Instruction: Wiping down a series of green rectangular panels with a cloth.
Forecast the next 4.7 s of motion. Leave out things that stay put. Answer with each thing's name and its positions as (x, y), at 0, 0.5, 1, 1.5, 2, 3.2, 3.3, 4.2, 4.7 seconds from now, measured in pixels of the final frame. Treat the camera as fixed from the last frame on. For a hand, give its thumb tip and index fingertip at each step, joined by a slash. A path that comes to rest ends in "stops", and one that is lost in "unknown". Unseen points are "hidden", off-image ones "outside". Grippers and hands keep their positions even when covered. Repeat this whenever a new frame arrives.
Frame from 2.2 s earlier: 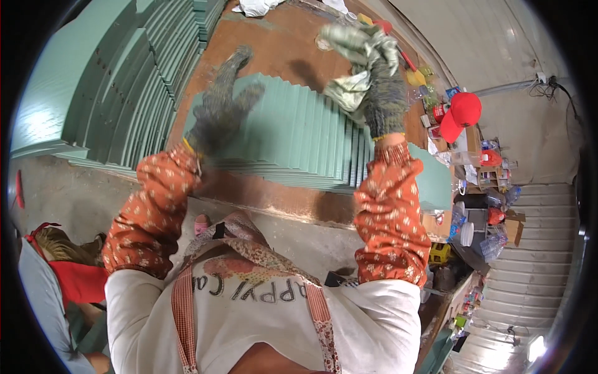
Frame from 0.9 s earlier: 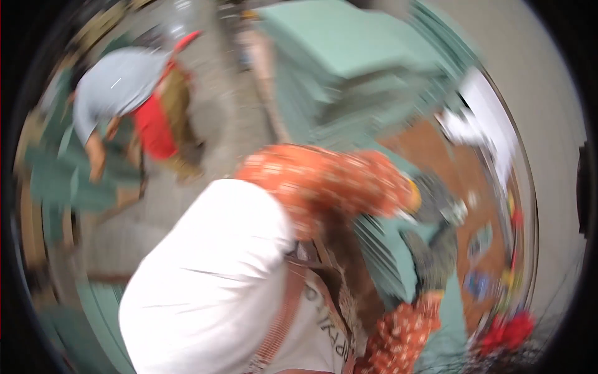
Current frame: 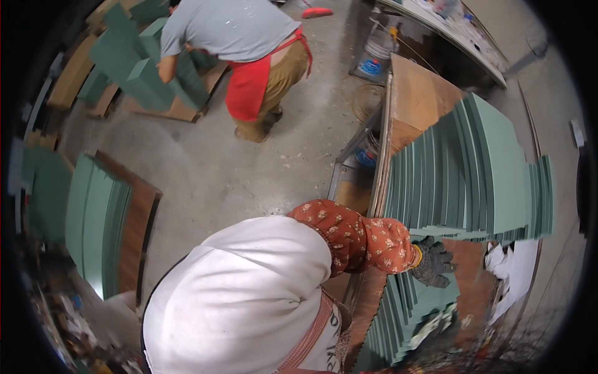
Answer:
crumpled white cloth: (434, 326) (441, 311) (445, 320) (437, 321) (417, 347) outside outside outside outside
left hand: (440, 285)/(449, 265) (421, 267)/(432, 266) (414, 274)/(429, 281) (419, 272)/(429, 278) (439, 284)/(452, 271) (435, 247)/(445, 237) (433, 234)/(441, 224) (425, 315)/(445, 304) outside
right hand: (443, 316)/(458, 311) (452, 305)/(463, 301) (455, 316)/(462, 317) (452, 320)/(458, 318) (424, 352)/(436, 348) outside outside outside outside

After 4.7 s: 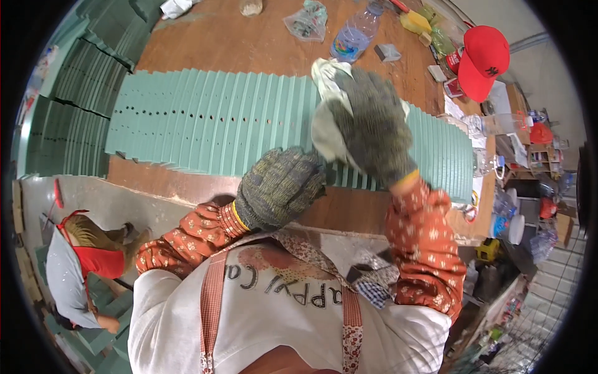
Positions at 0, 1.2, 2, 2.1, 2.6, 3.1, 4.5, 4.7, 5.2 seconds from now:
crumpled white cloth: (333, 108) (379, 103) (386, 157) (388, 117) (397, 154) (370, 147) (412, 67) (261, 113) (248, 106)
left hand: (308, 192)/(317, 174) (318, 194)/(324, 177) (314, 183)/(328, 175) (318, 188)/(330, 172) (298, 234)/(327, 207) (313, 212)/(336, 196) (308, 214)/(319, 202) (269, 178)/(230, 96) (273, 133)/(292, 82)
right hand: (330, 114)/(337, 80) (383, 111)/(381, 71) (397, 169)/(393, 140) (393, 123)/(393, 93) (398, 157)/(426, 120) (357, 183)/(348, 146) (420, 56)/(433, 48) (263, 103)/(267, 55) (299, 79)/(300, 66)

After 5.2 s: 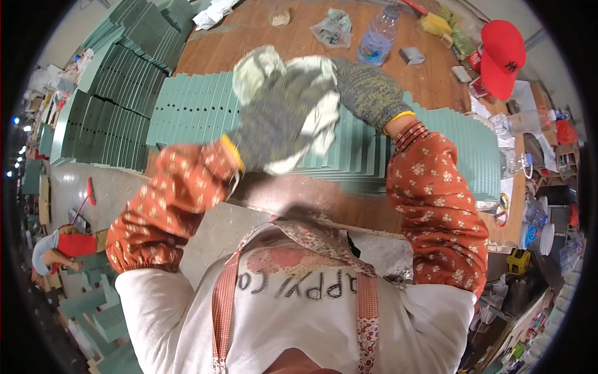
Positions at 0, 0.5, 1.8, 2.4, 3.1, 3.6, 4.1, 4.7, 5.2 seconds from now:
crumpled white cloth: (292, 101) (295, 86) (232, 86) (191, 77) (186, 168) (313, 93) (228, 94) outside outside
clear plastic bottle with blue label: (378, 37) (378, 37) (378, 37) (378, 37) (378, 37) (378, 37) (378, 37) (384, 43) (337, 19)
left hand: (314, 127)/(330, 80) (330, 101)/(330, 65) (235, 103)/(247, 67) (199, 80)/(190, 58) (192, 176)/(179, 148) (177, 135)/(188, 113) (198, 92)/(202, 74) (180, 94)/(182, 84) (270, 25)/outside
right hand: (337, 81)/(337, 70) (345, 74)/(341, 59) (361, 80)/(354, 60) (367, 77)/(358, 60) (366, 72)/(362, 46) (314, 110)/(334, 75) (225, 121)/(220, 86) outside outside

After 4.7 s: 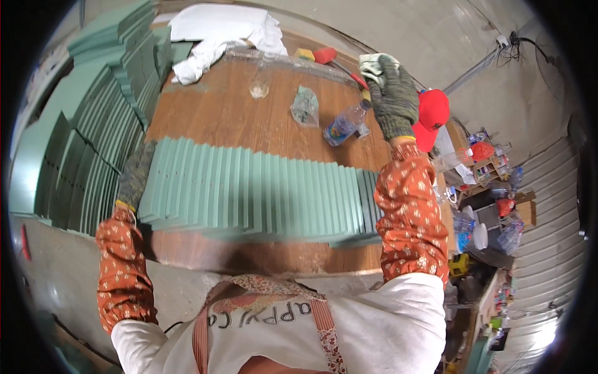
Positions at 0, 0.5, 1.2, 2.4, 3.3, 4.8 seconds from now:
crumpled white cloth: (375, 67) (340, 78) (335, 114) (345, 113) (173, 151) (189, 179)
clear plastic bottle with blue label: (347, 123) (312, 101) (308, 85) (338, 136) stops
left hand: (148, 158)/(148, 146) (277, 108)/(276, 71) (342, 107)/(352, 82) (160, 167)/(154, 145) (161, 210)/(154, 186) (179, 224)/(166, 196)
right hand: (367, 79)/(382, 59) (343, 92)/(339, 77) (344, 98)/(343, 83) (351, 106)/(350, 93) (176, 183)/(174, 147) (189, 229)/(170, 197)

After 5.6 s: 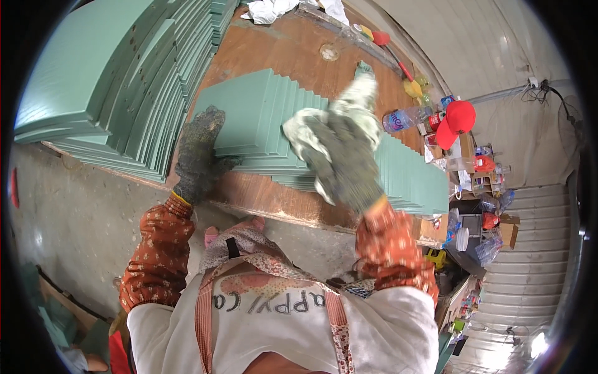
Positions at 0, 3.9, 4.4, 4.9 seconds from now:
crumpled white cloth: (335, 126) (362, 119) (367, 134) (369, 147)
left hand: (230, 154)/(224, 118) (327, 183)/(335, 170) (327, 182)/(330, 169) (319, 176)/(313, 164)
right hand: (317, 152)/(323, 121) (362, 126)/(365, 110) (364, 143)/(370, 122) unknown

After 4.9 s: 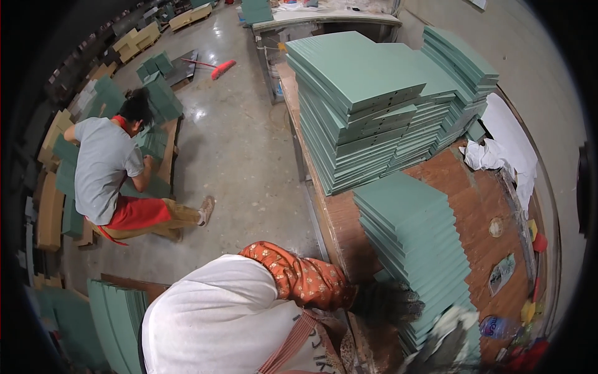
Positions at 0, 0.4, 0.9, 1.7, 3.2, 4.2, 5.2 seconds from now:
crumpled white cloth: (456, 327) (448, 334) (437, 345) (467, 330) (456, 300) (507, 308) (507, 303)
clear plastic bottle with blue label: (502, 328) (502, 328) (502, 328) (502, 328) (502, 328) (487, 324) (486, 317)
left hand: (407, 310)/(413, 299) (397, 327)/(409, 321) (386, 318)/(404, 305) (387, 316)/(409, 306) (397, 314)/(412, 299) (382, 288)/(383, 284) (392, 308)/(394, 278)

